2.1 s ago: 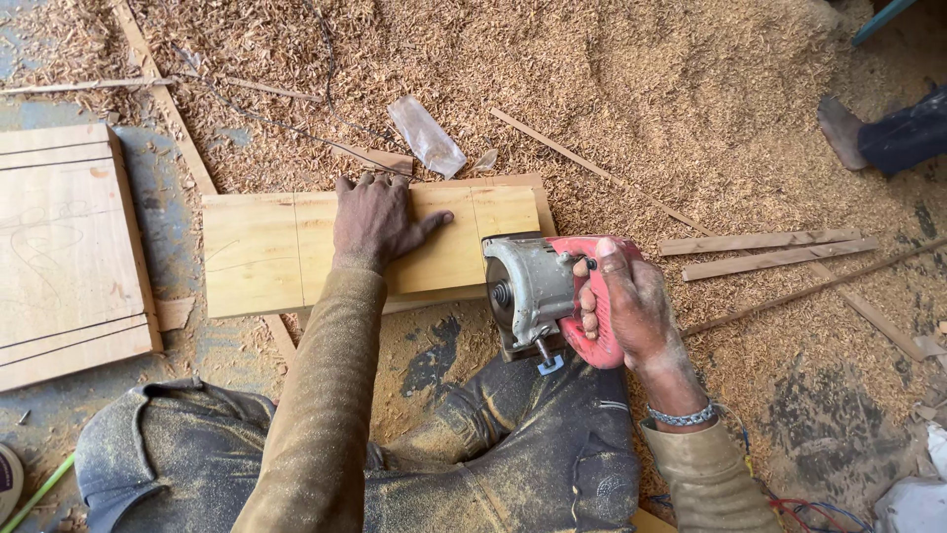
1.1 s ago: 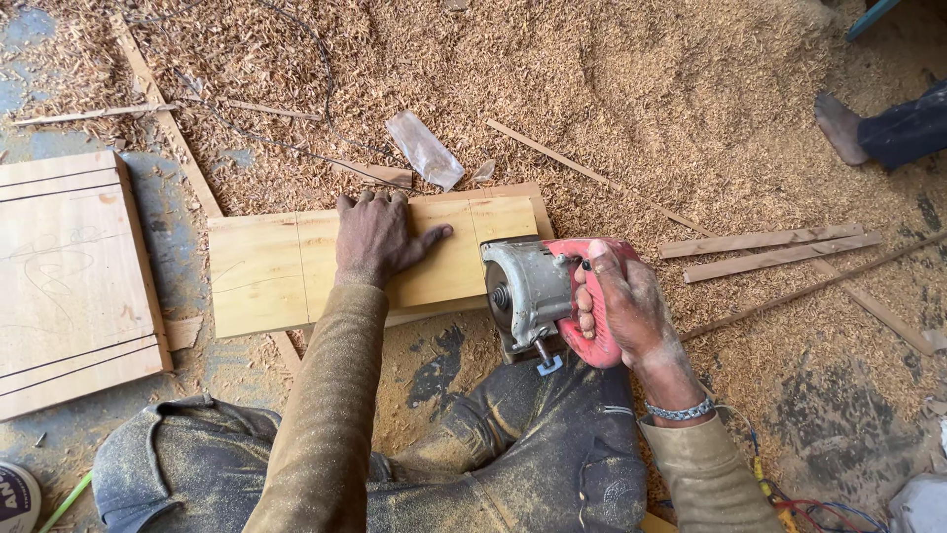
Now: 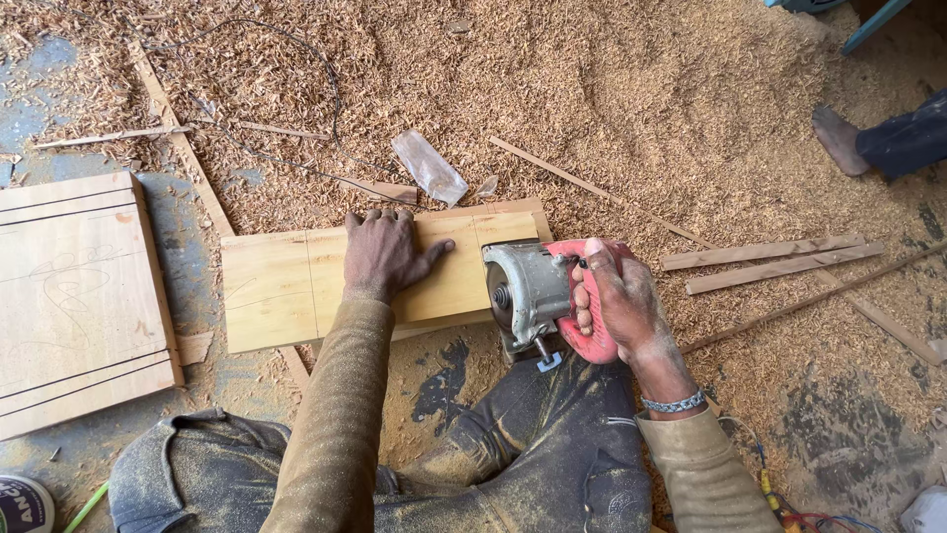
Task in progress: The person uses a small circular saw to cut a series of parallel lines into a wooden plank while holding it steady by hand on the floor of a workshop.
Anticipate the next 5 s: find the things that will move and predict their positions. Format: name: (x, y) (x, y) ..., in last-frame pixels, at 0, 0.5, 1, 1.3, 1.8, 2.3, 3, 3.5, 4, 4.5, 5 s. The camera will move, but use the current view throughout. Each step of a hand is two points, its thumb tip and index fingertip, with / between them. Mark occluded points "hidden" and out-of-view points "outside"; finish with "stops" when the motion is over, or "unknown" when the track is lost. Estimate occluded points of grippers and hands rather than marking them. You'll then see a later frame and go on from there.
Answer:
small circular saw with red handle: (553, 296) (552, 290) (549, 284) (549, 281) (547, 275) (547, 275) (547, 267) (546, 269) (545, 262) (544, 257) (540, 253)
right hand: (593, 241)/(556, 251) (592, 235)/(555, 247) (590, 228)/(553, 241) (589, 222)/(553, 239) (588, 214)/(553, 233) (588, 217)/(553, 231) (589, 208)/(554, 228) (589, 212)/(554, 229) (586, 204)/(557, 226) (586, 198)/(555, 221) (582, 193)/(548, 215)

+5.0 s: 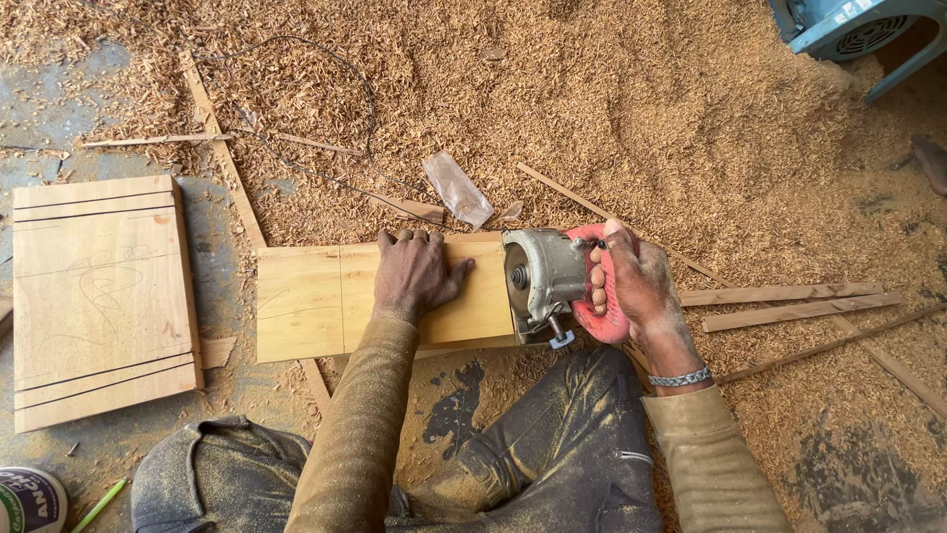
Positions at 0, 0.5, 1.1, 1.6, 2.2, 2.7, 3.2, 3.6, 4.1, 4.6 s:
small circular saw with red handle: (567, 278) (566, 275) (564, 268) (563, 262) (562, 255) (552, 214) (593, 301) (607, 364) (613, 365) (616, 366)
right hand: (613, 222)/(576, 241) (614, 218)/(576, 237) (612, 212)/(574, 231) (610, 204)/(575, 225) (608, 192)/(573, 217) (595, 150)/(569, 179) (651, 242)/(606, 257) (662, 322)/(622, 334) (672, 323)/(629, 333) (670, 323)/(628, 333)

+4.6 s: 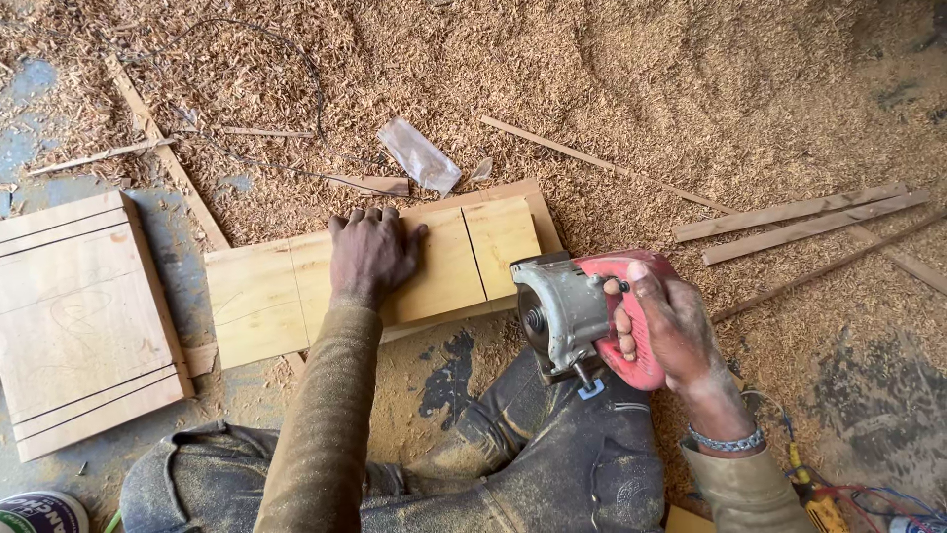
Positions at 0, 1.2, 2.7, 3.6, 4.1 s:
small circular saw with red handle: (586, 317) (590, 321) (568, 270) (547, 221) (541, 199)
right hand: (636, 266)/(600, 281) (643, 271)/(611, 291) (614, 214)/(582, 228) (586, 152)/(555, 177) (576, 122)/(551, 157)

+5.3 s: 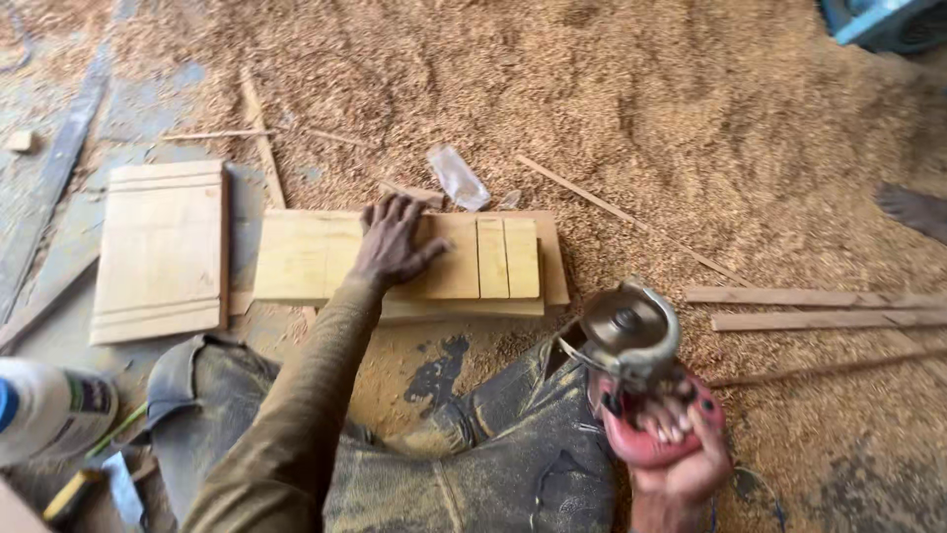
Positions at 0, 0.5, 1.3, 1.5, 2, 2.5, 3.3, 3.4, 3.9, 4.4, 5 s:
small circular saw with red handle: (642, 370) (660, 385) (660, 379) (663, 381) (660, 386) (650, 388) (554, 340) (546, 336) (530, 319) (527, 313) (527, 308)
long yellow wooden plank: (397, 256) (387, 252) (355, 230) (354, 234) (356, 238) (390, 253) (400, 260) stops
left hand: (450, 243)/(426, 196) (434, 311)/(462, 220) (370, 260)/(305, 183) (352, 291)/(394, 185) (363, 300)/(441, 238) (430, 312)/(468, 220) (424, 214)/(397, 229) (424, 214)/(399, 230) (428, 213)/(402, 239) stops
right hand: (686, 415)/(681, 407) (708, 447)/(695, 415) (712, 440)/(699, 421) (712, 445)/(700, 425) (708, 447)/(697, 422) (706, 450)/(691, 427) (624, 342)/(588, 333) (625, 316)/(576, 315) (585, 271)/(556, 286) (582, 262)/(554, 281) (586, 259)/(557, 280)

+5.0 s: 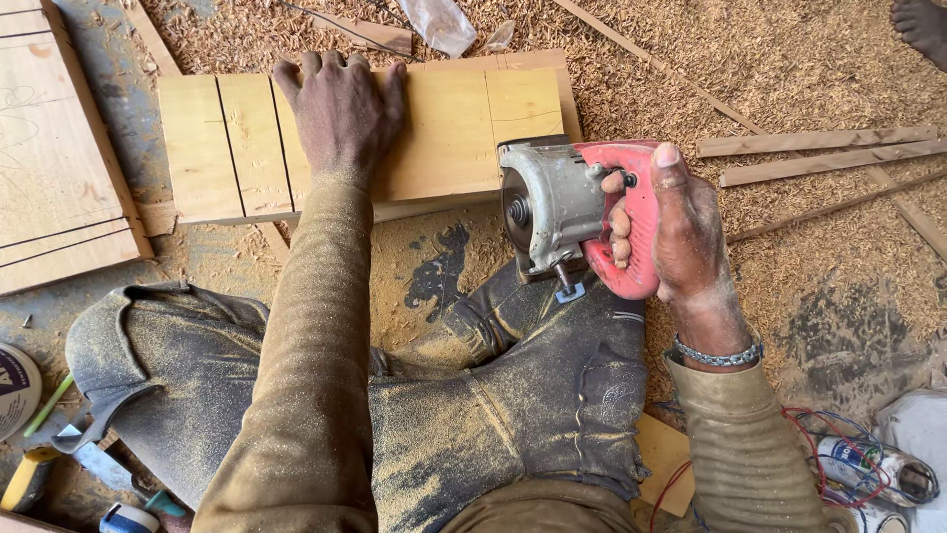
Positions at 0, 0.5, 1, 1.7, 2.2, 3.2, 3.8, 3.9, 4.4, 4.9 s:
small circular saw with red handle: (576, 212) (575, 211) (574, 206) (573, 199) (572, 194) (573, 188) (571, 183) (571, 182) (568, 179) (569, 174)
right hand: (675, 149)/(608, 170) (672, 145)/(604, 169) (668, 139)/(608, 176) (665, 128)/(602, 156) (665, 121)/(603, 151) (666, 112)/(613, 165) (663, 108)/(608, 155) (664, 107)/(606, 154) (657, 97)/(589, 124) (671, 90)/(599, 122)

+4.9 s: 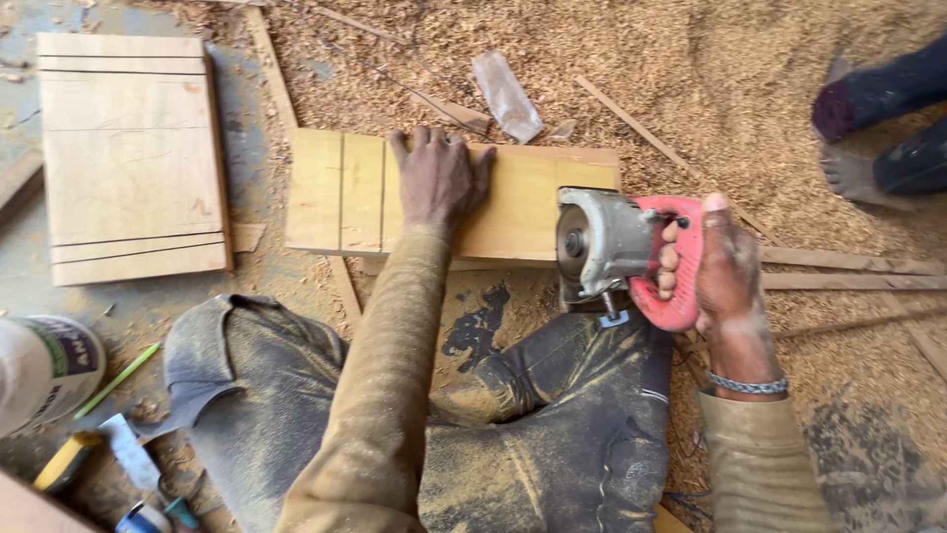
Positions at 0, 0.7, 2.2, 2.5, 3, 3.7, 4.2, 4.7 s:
small circular saw with red handle: (626, 250) (631, 243) (626, 238) (625, 234) (625, 228) (623, 221) stops
right hand: (724, 194)/(654, 211) (731, 180)/(654, 199) (720, 173)/(654, 197) (721, 167)/(649, 191) (721, 162)/(649, 183) (718, 154)/(647, 178) (718, 151)/(647, 173) (717, 148)/(650, 171)

